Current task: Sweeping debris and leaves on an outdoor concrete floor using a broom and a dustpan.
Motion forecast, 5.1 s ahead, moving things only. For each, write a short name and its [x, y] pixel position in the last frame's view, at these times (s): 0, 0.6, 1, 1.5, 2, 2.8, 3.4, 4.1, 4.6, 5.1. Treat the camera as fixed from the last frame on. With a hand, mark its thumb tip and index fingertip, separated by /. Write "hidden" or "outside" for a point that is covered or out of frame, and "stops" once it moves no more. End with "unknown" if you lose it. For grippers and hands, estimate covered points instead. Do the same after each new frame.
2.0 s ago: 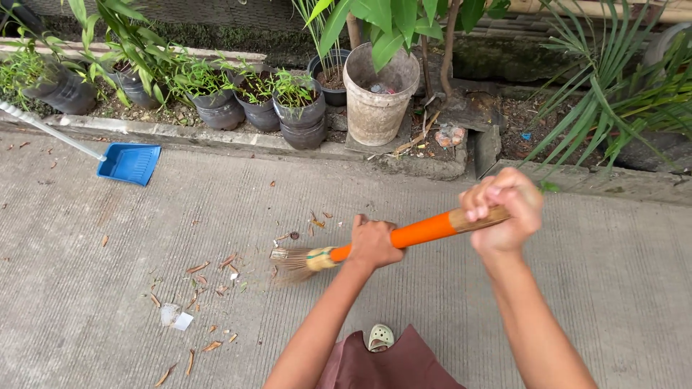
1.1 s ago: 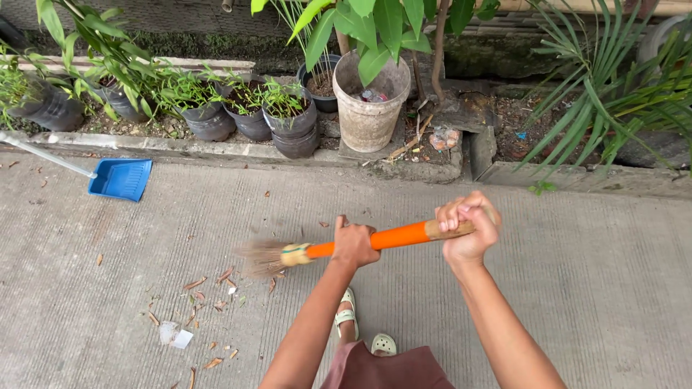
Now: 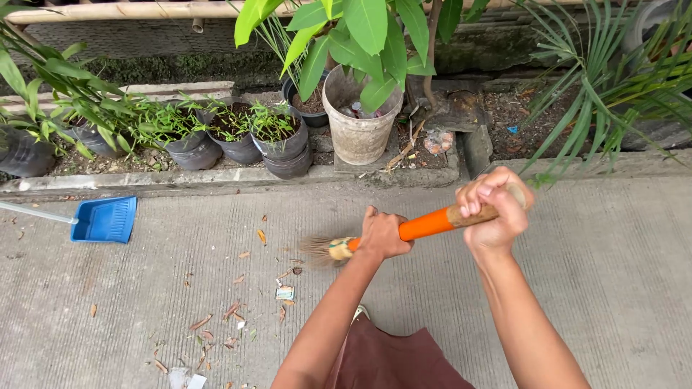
stick broom with orange bamboo handle: [409, 230] [444, 212] [390, 218] [432, 195] [406, 186] [395, 164] [366, 176] [271, 232] [224, 222] [209, 256]
left hand: [408, 241]/[407, 236] [454, 228]/[453, 219] [391, 229]/[386, 229] [442, 216]/[435, 209] [404, 207]/[407, 196] [406, 186]/[402, 176] [379, 190]/[370, 185] [298, 242]/[291, 237] [261, 224]/[256, 226] [257, 255]/[245, 262]
right hand: [490, 187]/[490, 200] [450, 207]/[452, 213] [470, 183]/[469, 191] [497, 168]/[493, 180] [460, 156]/[467, 162] [411, 119]/[417, 125] [393, 103]/[401, 110] [249, 180]/[262, 183] [189, 134]/[208, 150] [124, 216]/[141, 215]

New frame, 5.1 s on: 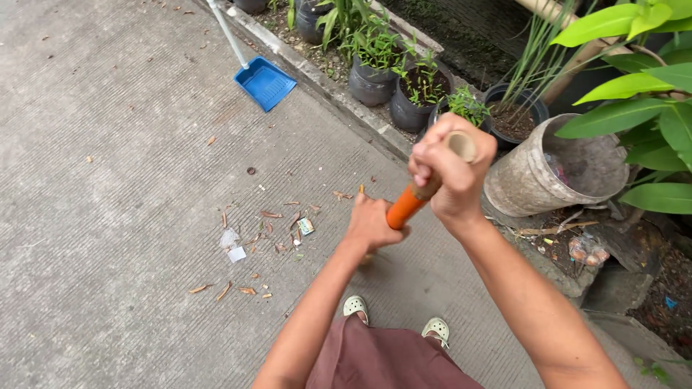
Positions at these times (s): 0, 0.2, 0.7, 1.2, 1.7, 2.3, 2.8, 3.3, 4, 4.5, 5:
stick broom with orange bamboo handle: [399, 213] [379, 200] [441, 211] [416, 206] [440, 201] [461, 182] [424, 150] [472, 131] [404, 75] [382, 61] [339, 39]
small green and white packet: [305, 226] [280, 204] [222, 192] stops
left hand: [409, 233]/[393, 228] [378, 213]/[375, 206] [458, 231]/[441, 222] [415, 221]/[412, 211] [430, 210]/[426, 209] [454, 207]/[448, 197] [411, 168]/[406, 167] [480, 161]/[464, 161] [404, 107]/[398, 107] [395, 104]/[392, 97] [353, 79]/[349, 75]
right hand: [415, 148]/[427, 157] [448, 147]/[452, 160] [485, 136]/[494, 165] [459, 167]/[465, 178] [562, 171]/[561, 189] [507, 127]/[512, 134] [538, 91]/[541, 100] [473, 51]/[482, 59] outside outside outside

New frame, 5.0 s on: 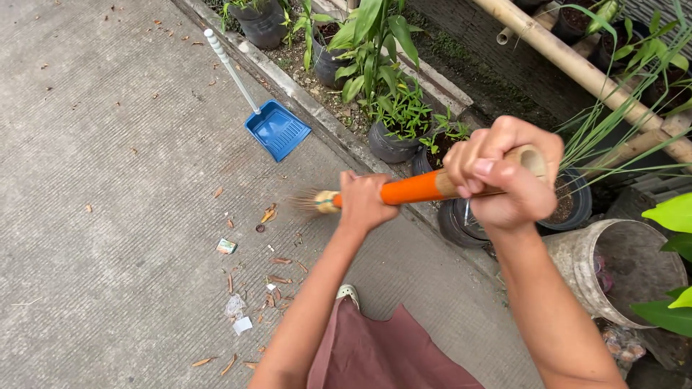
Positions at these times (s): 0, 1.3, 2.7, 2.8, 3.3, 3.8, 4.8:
stick broom with orange bamboo handle: [394, 192] [372, 186] [322, 160] [334, 165] [303, 160] [269, 212] [264, 233]
left hand: [395, 202]/[389, 196] [383, 199]/[379, 188] [338, 173]/[333, 169] [361, 177]/[349, 177] [316, 170]/[311, 169] [289, 214]/[281, 227] [279, 212]/[270, 226]
right hand: [488, 162]/[497, 181] [385, 189]/[398, 195] [332, 111]/[352, 121] [317, 101]/[333, 112] [302, 119]/[319, 122] [231, 75]/[245, 84] [235, 161]/[261, 156]

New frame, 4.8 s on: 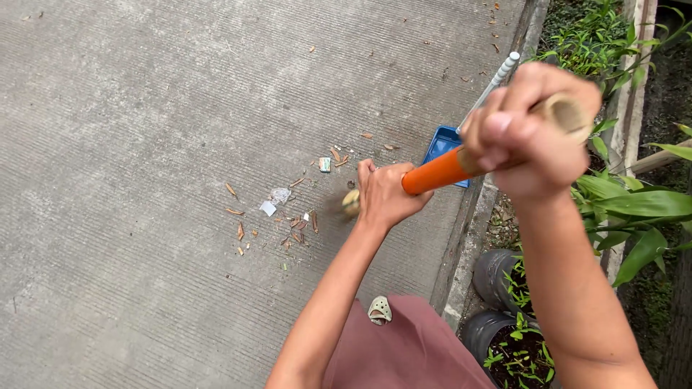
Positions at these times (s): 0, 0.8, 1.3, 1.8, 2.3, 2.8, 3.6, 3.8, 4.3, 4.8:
stick broom with orange bamboo handle: [419, 180] [422, 189] [363, 228] [369, 185] [341, 211] [361, 205] [303, 233] [325, 201] [338, 171] [307, 211]
left hand: [431, 186]/[414, 186] [410, 173]/[399, 174] [377, 230]/[365, 230] [387, 185]/[377, 181] [349, 196]/[350, 196] [354, 181]/[371, 190] [323, 233]/[314, 233] [352, 197]/[343, 198] [367, 174]/[354, 176] [325, 217]/[319, 221]
right hand: [500, 116]/[516, 133] [390, 191]/[415, 195] [423, 145]/[430, 156] [380, 192]/[396, 204] [423, 120]/[425, 128] [385, 188]/[403, 201] [330, 175]/[336, 183] [339, 159]/[352, 170] [375, 125]/[384, 137] [329, 163]/[340, 172]

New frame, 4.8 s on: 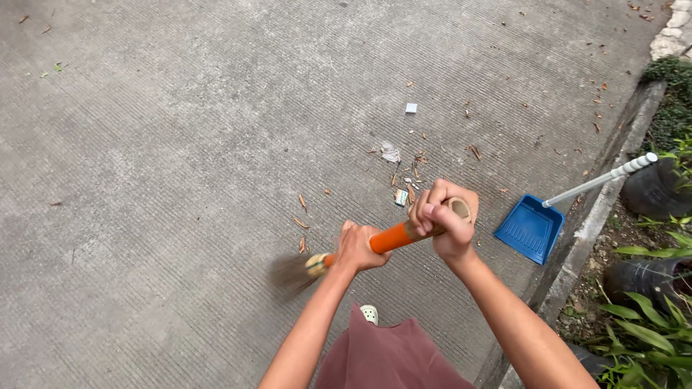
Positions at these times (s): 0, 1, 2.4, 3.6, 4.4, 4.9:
stick broom with orange bamboo handle: [382, 242] [407, 236] [457, 192] [452, 165] [327, 203] [306, 162]
left hand: [388, 249]/[381, 251] [410, 253]/[400, 251] [465, 205]/[455, 201] [466, 179]/[456, 170] [346, 216]/[343, 215] [344, 176]/[336, 169]
right hand: [432, 206]/[438, 217] [471, 169]/[478, 184] [488, 161]/[503, 174] [471, 161]/[488, 174] [338, 156]/[346, 166] [282, 123]/[293, 139]

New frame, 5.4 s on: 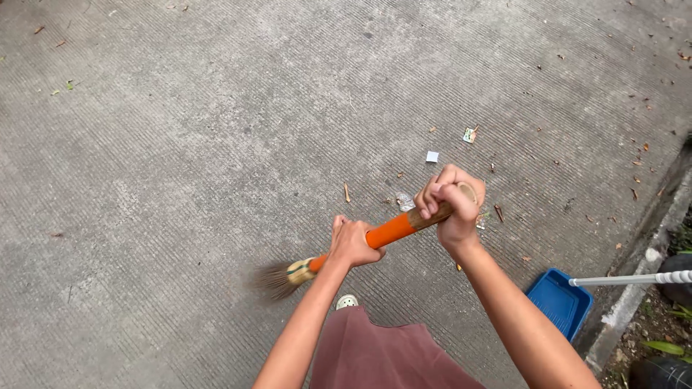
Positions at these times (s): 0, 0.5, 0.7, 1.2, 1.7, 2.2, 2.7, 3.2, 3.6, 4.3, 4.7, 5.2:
stick broom with orange bamboo handle: [377, 237] [448, 206] [451, 184] [445, 207] [469, 178] [394, 211] [428, 142] [435, 120] [475, 98] [427, 91] [387, 106] [403, 47]
left hand: [382, 250]/[378, 245] [441, 189]/[440, 185] [459, 197]/[448, 195] [455, 231]/[444, 218] [477, 195]/[467, 182] [400, 233]/[391, 223] [440, 160]/[431, 158] [436, 151]/[431, 146] [474, 131]/[469, 128] [426, 121]/[420, 120] [393, 135]/[392, 133] [417, 87]/[413, 80]
right hand: [442, 186]/[449, 200] [438, 197]/[451, 206] [517, 146]/[522, 164] [510, 146]/[520, 163] [511, 159]/[519, 172] [463, 148]/[467, 162] [446, 115]/[456, 127] [516, 45]/[520, 62] [521, 34]/[532, 47] [521, 1]/[521, 20] [430, 44]/[432, 53] outside

